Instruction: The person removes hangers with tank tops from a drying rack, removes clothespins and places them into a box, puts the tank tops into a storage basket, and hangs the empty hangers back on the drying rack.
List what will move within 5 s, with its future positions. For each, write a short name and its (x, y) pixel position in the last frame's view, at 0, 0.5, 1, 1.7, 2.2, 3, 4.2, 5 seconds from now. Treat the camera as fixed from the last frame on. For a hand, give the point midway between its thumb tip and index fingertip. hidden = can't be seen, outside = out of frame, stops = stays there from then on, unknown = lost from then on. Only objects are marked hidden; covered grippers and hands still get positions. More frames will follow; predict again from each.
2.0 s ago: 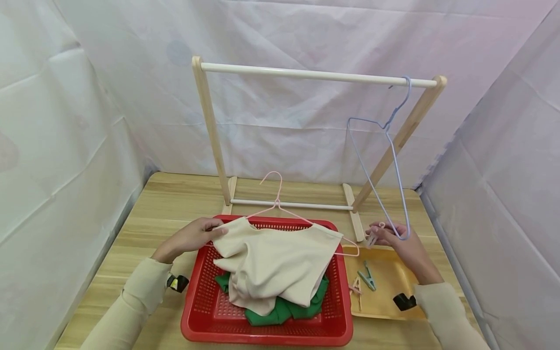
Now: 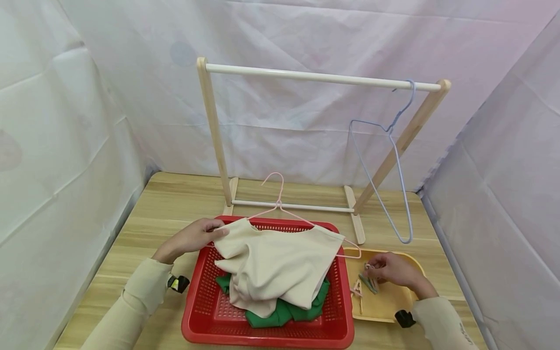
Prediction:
pink wire hanger: (279, 221) (279, 221) (279, 221) (279, 221) (278, 221) (279, 221) (299, 223) (307, 221)
right hand: (367, 276) (368, 277) (370, 273) (353, 233) (320, 225) (304, 225) (327, 226) (336, 224)

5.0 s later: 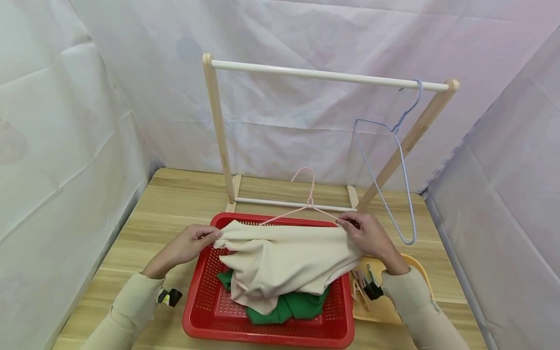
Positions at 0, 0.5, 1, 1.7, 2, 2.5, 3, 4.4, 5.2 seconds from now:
pink wire hanger: (310, 220) (312, 215) (316, 206) (312, 192) (313, 186) (316, 173) (315, 161) (297, 144) (297, 138)
cream tank top: (287, 261) (288, 260) (288, 258) (283, 261) (281, 262) (279, 266) (277, 266) stops
left hand: (221, 240) (219, 239) (220, 241) (217, 251) (217, 256) (218, 259) stops
right hand: (339, 224) (344, 219) (346, 217) (333, 211) (329, 209) (322, 202) (315, 192) (295, 169) (301, 155)

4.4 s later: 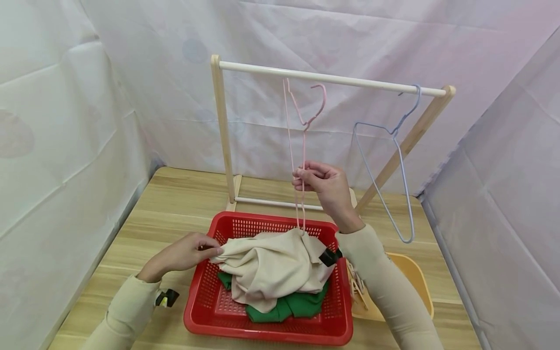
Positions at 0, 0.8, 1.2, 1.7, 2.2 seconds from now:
right hand: (297, 169) (304, 155) (306, 152) (304, 157) (311, 160)

